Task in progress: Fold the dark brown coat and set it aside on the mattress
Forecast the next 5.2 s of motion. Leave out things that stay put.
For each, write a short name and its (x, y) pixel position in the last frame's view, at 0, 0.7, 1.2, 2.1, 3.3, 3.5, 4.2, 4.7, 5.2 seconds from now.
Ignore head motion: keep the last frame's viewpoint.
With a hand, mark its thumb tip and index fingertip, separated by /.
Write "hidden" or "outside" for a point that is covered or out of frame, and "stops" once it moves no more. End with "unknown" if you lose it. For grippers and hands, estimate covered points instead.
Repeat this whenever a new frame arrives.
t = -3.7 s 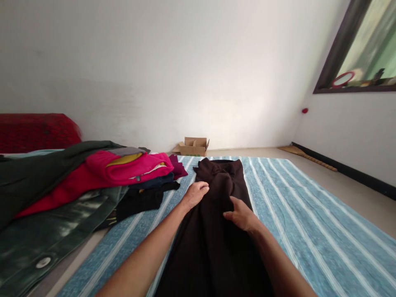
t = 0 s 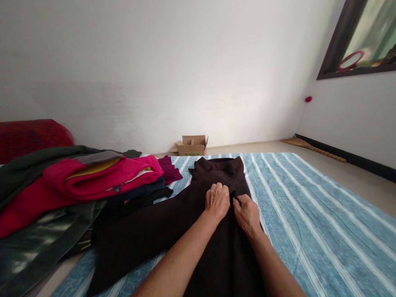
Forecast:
dark brown coat: (220, 221) (221, 224) (221, 225) (223, 225) (223, 226) (224, 227) (224, 229) (222, 228) (214, 230)
left hand: (226, 194)/(226, 195) (227, 198)/(228, 200) (228, 199)/(231, 194) (228, 202)/(233, 198) (237, 193)/(237, 200) (235, 196)/(236, 199) (229, 198)/(231, 194) (222, 199)/(224, 191) (146, 215)/(140, 212)
right hand: (236, 198)/(235, 206) (238, 197)/(235, 202) (237, 199)/(235, 198) (246, 212)/(242, 210) (232, 205)/(234, 199) (236, 205)/(233, 199) (232, 206)/(231, 204) (228, 209)/(229, 197) (227, 211)/(229, 198)

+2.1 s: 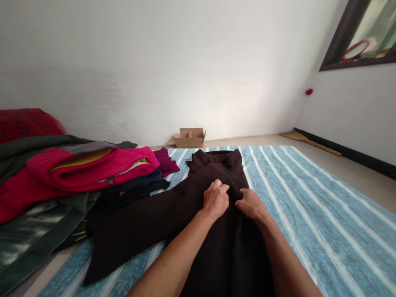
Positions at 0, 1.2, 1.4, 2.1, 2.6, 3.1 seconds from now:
dark brown coat: (220, 216) (219, 218) (220, 218) (220, 220) (219, 219) (211, 221)
left hand: (224, 194)/(229, 191) (233, 185)/(234, 192) (232, 188)/(233, 191) (226, 190)/(228, 186) (219, 191)/(220, 184) (141, 207)/(135, 204)
right hand: (242, 204)/(239, 202) (228, 197)/(231, 191) (232, 197)/(230, 191) (229, 198)/(228, 196) (224, 201)/(225, 190) (224, 203)/(226, 190)

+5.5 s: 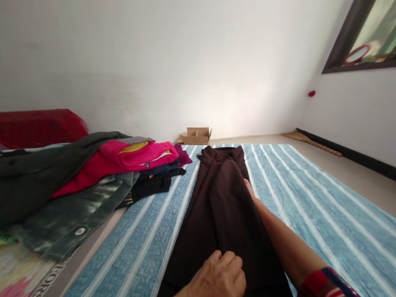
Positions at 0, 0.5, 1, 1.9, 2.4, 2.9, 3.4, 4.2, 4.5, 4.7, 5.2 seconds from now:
dark brown coat: (223, 208) (221, 204) (221, 197) (218, 190) stops
right hand: (238, 186)/(233, 182) (236, 186)/(231, 178) (235, 188)/(229, 180) (228, 158)/(230, 160) (226, 159)/(230, 158) (225, 155)/(223, 154) (218, 160)/(218, 161) (215, 156)/(217, 155) (214, 155)/(217, 155) (217, 155)/(220, 157) (216, 158)/(219, 158)

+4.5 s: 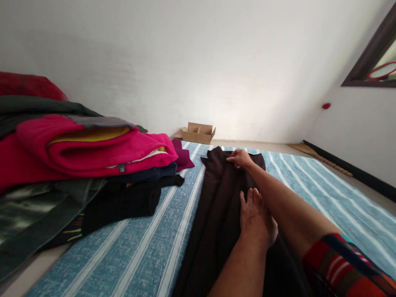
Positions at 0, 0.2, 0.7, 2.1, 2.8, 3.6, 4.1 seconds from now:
dark brown coat: (229, 211) (229, 211) (229, 212) (229, 212) (228, 211) (229, 211) (237, 232)
left hand: (272, 210)/(266, 191) (277, 213)/(263, 194) (276, 214)/(263, 193) (275, 210)/(265, 192) (275, 212)/(270, 188) (274, 210)/(254, 191) (268, 205)/(256, 189)
right hand: (227, 159)/(231, 160) (232, 161)/(235, 164) (229, 164)/(233, 165) (229, 166)/(233, 167) (229, 164)/(227, 164) (247, 174)/(242, 171) (269, 204)/(261, 205)

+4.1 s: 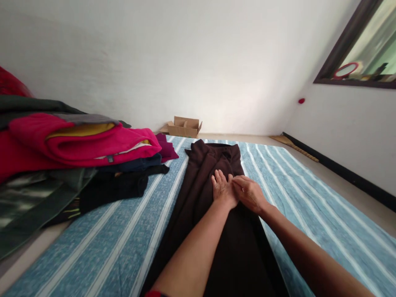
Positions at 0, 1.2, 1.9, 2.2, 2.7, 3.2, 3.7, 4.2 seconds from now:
dark brown coat: (212, 206) (224, 258) (224, 274) (227, 267) (229, 262) (228, 259) (227, 255) (231, 266)
left hand: (237, 185)/(229, 174) outside/(231, 285) outside outside outside outside outside outside
right hand: (235, 183)/(230, 185) outside outside outside outside outside outside outside

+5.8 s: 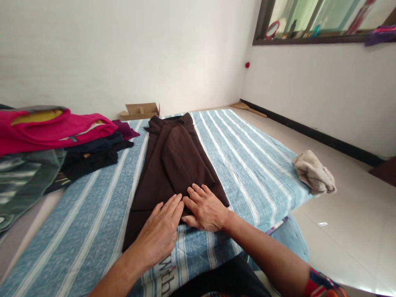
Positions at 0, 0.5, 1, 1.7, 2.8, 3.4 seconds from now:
left hand: (170, 230)/(185, 204) (168, 219)/(183, 204) (170, 213)/(179, 209) (175, 226)/(183, 204) (170, 211)/(176, 210) (174, 216)/(179, 207)
right hand: (181, 223)/(183, 199) (184, 227)/(182, 201) (202, 224)/(178, 199) (195, 208)/(182, 200) (185, 204)/(180, 198) (192, 200)/(185, 208)

